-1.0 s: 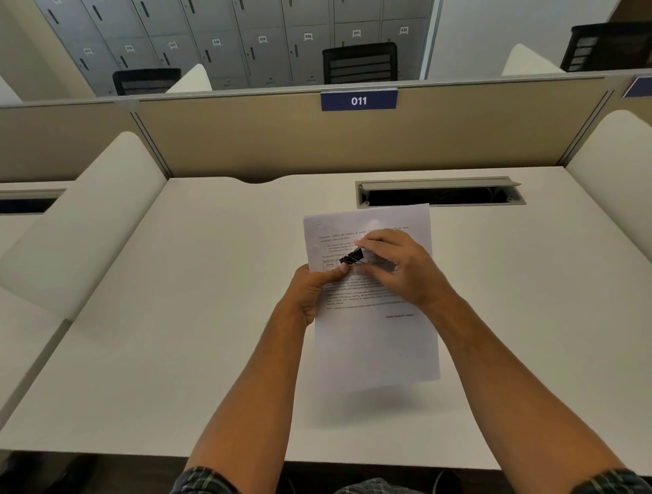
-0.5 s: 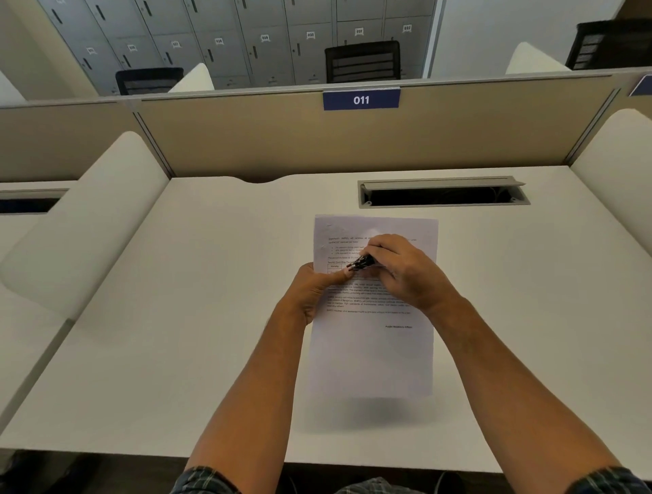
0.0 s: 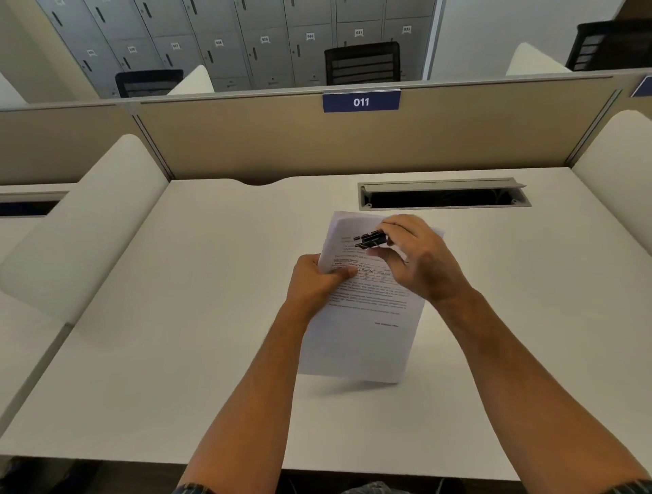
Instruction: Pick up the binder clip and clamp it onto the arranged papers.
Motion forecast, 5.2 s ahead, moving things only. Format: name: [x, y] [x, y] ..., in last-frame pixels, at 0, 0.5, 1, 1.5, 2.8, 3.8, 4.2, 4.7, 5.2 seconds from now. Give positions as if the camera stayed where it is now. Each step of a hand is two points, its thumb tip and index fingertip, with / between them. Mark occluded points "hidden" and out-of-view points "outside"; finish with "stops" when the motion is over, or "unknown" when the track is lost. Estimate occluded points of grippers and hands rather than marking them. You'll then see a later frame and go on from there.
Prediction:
black binder clip: [373, 239] [376, 246] [374, 248] [360, 243] [382, 218] [370, 225] [357, 157] [343, 193] [338, 222]
stack of printed white papers: [369, 297] [373, 288] [371, 305] [373, 307] [375, 286] [373, 288] [381, 275] [377, 284] [377, 284]
left hand: [357, 267]/[347, 263] [356, 258]/[347, 252] [357, 254]/[346, 217] [358, 252]/[363, 244] [355, 259]/[353, 248] [349, 228]/[351, 228] [342, 227]/[353, 233] [335, 246]/[344, 257] [333, 243]/[344, 249]
right hand: [377, 250]/[382, 230] [376, 250]/[381, 237] [370, 241]/[383, 232] [356, 245]/[361, 232] [395, 229]/[398, 212] [386, 235]/[378, 216] [363, 166]/[371, 147] [351, 201]/[353, 176] [353, 217]/[323, 184]

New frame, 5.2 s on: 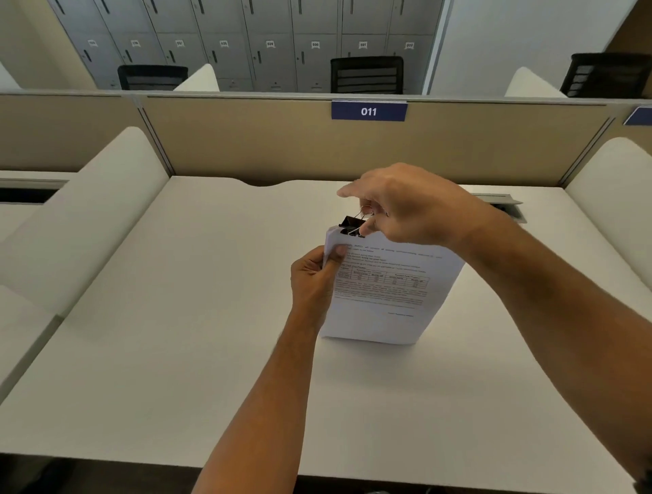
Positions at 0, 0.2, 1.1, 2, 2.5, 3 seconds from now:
black binder clip: [351, 226] [350, 216] [345, 224] [320, 203] [313, 204] [300, 197]
stack of printed white papers: [385, 289] [384, 287] [384, 284] [374, 270] [349, 269] [326, 245]
left hand: [342, 246]/[354, 253] [341, 245]/[353, 253] [342, 239]/[353, 245] [322, 222]/[331, 232] [312, 269]/[310, 250] [293, 235]/[289, 224]
right hand: [366, 222]/[339, 188] [362, 211]/[325, 177] [347, 214]/[323, 193] [405, 266]/[398, 256] [374, 256]/[380, 251] [357, 252]/[354, 240]

